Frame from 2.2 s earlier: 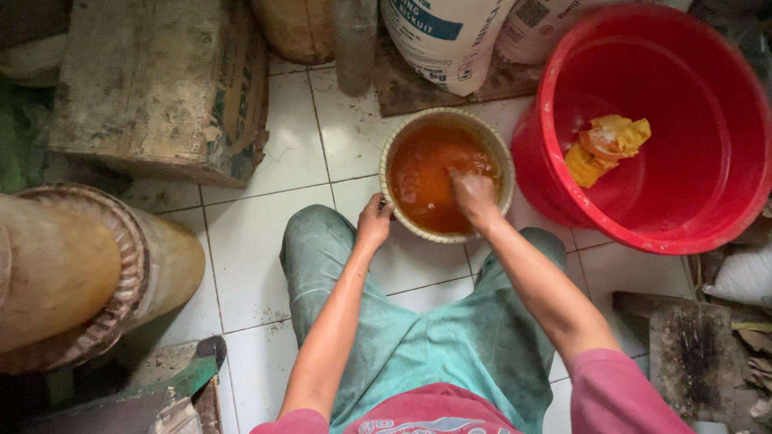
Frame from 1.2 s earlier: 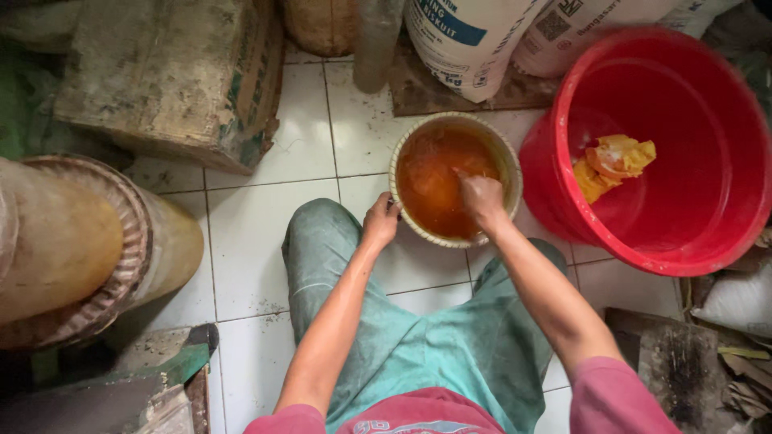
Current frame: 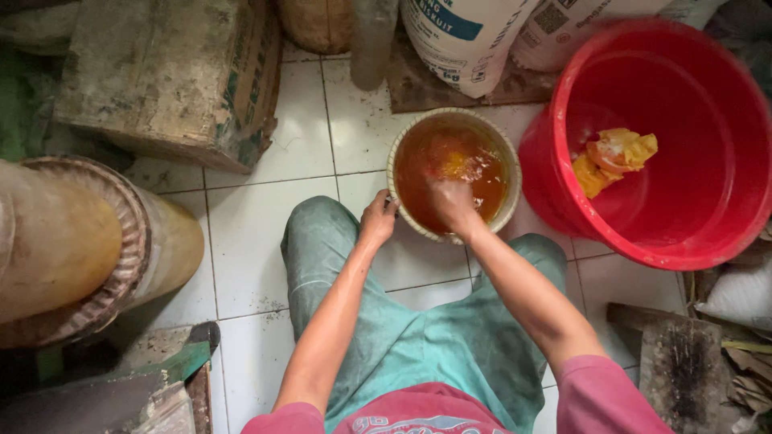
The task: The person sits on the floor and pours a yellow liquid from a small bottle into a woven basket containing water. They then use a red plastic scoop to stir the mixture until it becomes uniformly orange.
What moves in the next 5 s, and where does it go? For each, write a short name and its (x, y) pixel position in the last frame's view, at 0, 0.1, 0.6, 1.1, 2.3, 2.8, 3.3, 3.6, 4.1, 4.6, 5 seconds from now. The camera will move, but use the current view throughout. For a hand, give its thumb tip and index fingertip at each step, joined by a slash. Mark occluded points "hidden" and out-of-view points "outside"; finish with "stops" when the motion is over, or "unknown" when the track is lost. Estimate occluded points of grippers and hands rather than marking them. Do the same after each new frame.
red plastic scoop: (428, 180) (423, 190) (449, 195) (446, 181) (459, 179) (446, 205) (473, 212) (460, 173) (424, 210) (471, 208) (444, 175)
right hand: (432, 184)/(426, 181) (426, 199)/(423, 196) (460, 214)/(449, 193) (444, 179)/(444, 178) (462, 180)/(455, 174) (450, 210)/(448, 207) (479, 218)/(482, 217) (459, 172)/(458, 173) (425, 215)/(429, 214) (477, 211)/(478, 209) (443, 172)/(445, 177)

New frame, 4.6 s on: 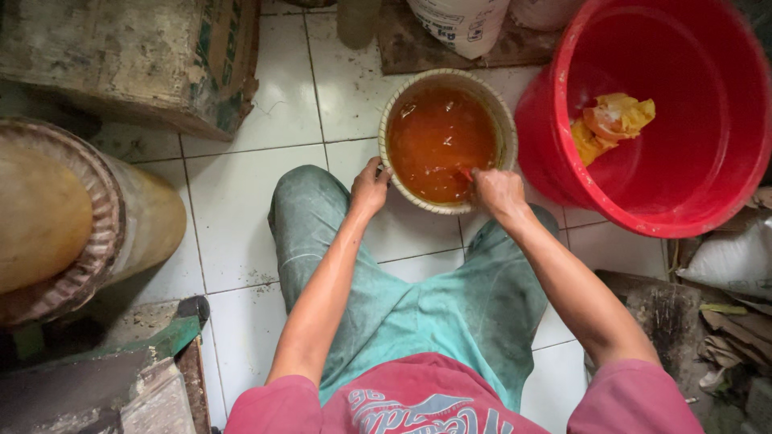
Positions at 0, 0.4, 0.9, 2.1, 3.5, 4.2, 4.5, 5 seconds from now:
red plastic scoop: (464, 175) (437, 140) (432, 193) (442, 192) (448, 156) (441, 181) (452, 189) (454, 137)
right hand: (471, 178)/(472, 176) (437, 137)/(439, 142) (435, 198)/(438, 195) (450, 200)/(449, 196) (450, 162)/(445, 155) (442, 191)/(449, 189) (454, 198)/(462, 194) (450, 139)/(452, 136)

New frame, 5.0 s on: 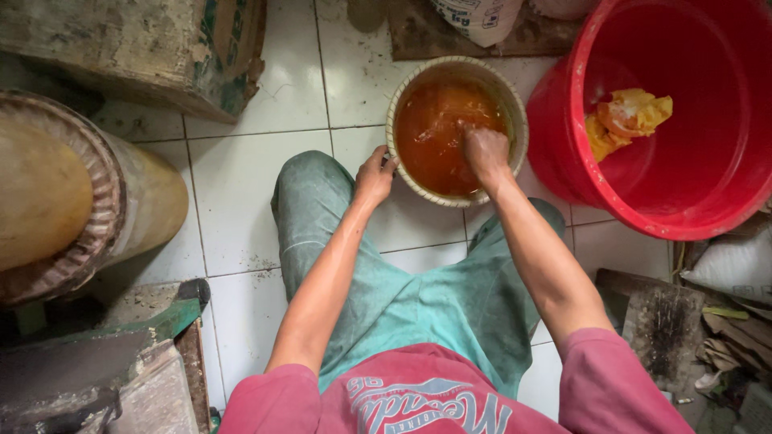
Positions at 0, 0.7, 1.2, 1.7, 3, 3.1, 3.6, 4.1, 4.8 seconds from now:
red plastic scoop: (463, 127) (465, 185) (465, 131) (422, 163) (425, 168) (437, 182) (467, 132) (424, 177) (452, 123)
right hand: (459, 129)/(461, 125) (466, 192)/(472, 187) (466, 136)/(459, 126) (422, 170)/(429, 169) (428, 181)/(434, 177) (445, 190)/(450, 186) (464, 130)/(461, 126) (429, 184)/(430, 180) (451, 124)/(453, 119)

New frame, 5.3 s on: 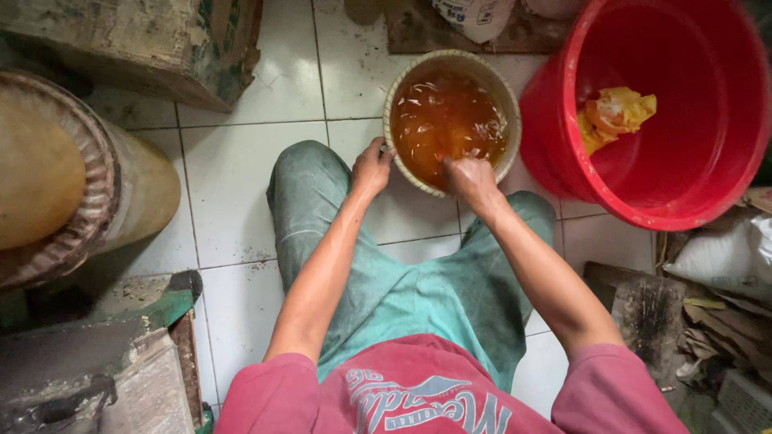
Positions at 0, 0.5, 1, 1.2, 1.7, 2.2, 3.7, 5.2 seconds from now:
red plastic scoop: (443, 162) (453, 160) (442, 126) (425, 146) (464, 173) (448, 123) (422, 168) (464, 163)
right hand: (442, 166)/(443, 163) (453, 162)/(458, 164) (430, 127)/(440, 128) (420, 152)/(430, 151) (469, 177)/(474, 176) (446, 121)/(446, 122) (424, 174)/(434, 173) (466, 175)/(478, 169)

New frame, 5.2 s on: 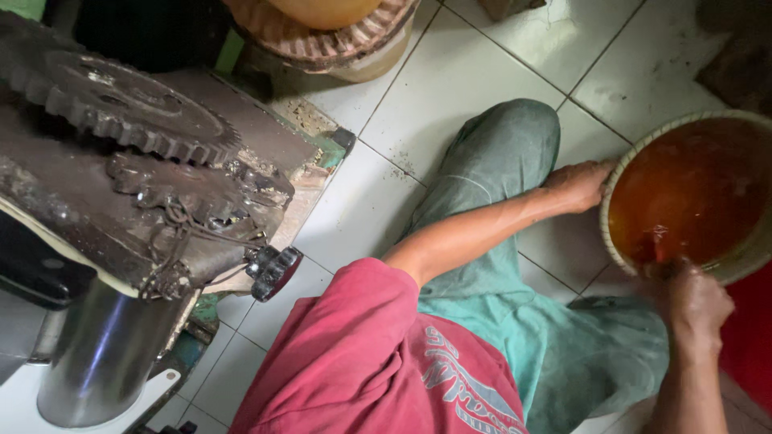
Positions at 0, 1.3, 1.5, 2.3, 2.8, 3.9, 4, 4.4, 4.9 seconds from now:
red plastic scoop: (660, 250) (681, 215) (688, 211) (661, 232) (673, 216) (680, 183) (666, 183) (623, 239) (698, 216)
right hand: (652, 261)/(668, 266) (675, 219)/(682, 228) (691, 204)/(688, 213) (656, 239)/(663, 247) (676, 208)/(684, 214) (673, 184)/(686, 190) (659, 182)/(672, 187) (630, 251)/(638, 247) (691, 215)/(698, 227)

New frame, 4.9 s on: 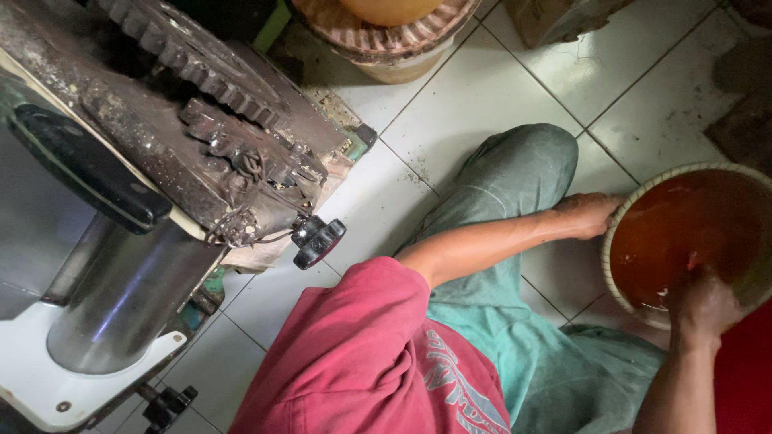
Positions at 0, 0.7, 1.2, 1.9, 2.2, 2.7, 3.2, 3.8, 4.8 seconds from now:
red plastic scoop: (692, 262) (627, 276) (693, 248) (645, 286) (698, 256) (625, 241) (676, 274) (623, 243) (627, 236)
right hand: (686, 260)/(691, 272) (625, 292)/(638, 288) (689, 241)/(690, 256) (637, 296)/(652, 297) (687, 257)/(694, 274) (619, 251)/(626, 255) (678, 270)/(690, 284) (619, 252)/(624, 252) (627, 245)/(632, 247)

